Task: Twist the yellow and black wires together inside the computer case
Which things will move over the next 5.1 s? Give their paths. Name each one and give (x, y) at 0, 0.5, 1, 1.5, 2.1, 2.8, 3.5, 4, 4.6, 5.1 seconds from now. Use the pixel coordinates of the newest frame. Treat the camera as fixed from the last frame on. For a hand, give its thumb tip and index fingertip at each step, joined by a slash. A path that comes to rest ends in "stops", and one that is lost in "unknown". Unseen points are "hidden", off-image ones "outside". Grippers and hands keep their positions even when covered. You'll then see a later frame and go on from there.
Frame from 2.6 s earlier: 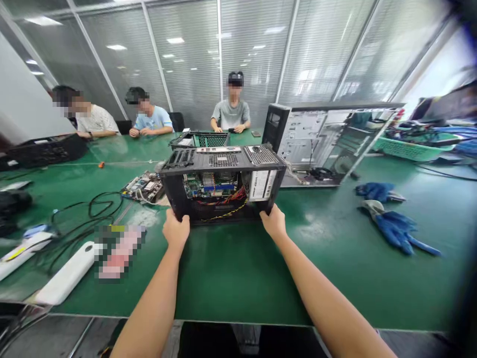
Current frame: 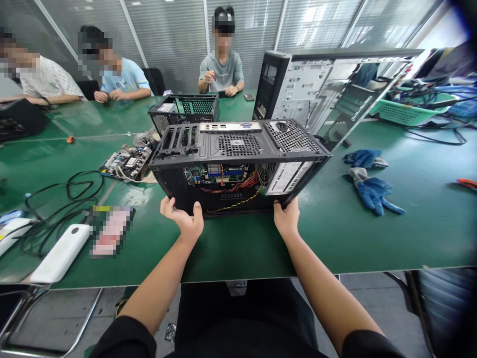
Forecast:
yellow and black twisted wires: (239, 204) (239, 204) (239, 204) (241, 202) (232, 205) (235, 196) (236, 195) (233, 195) (243, 198) (243, 198)
right hand: (277, 200)/(282, 195) (274, 201)/(286, 191) (271, 199)/(286, 189) (274, 200)/(299, 190) (235, 200)/(245, 196) (247, 188)/(249, 185) (254, 185)/(261, 185) (235, 192)/(236, 199) (227, 197)/(231, 211) (228, 197)/(230, 209)

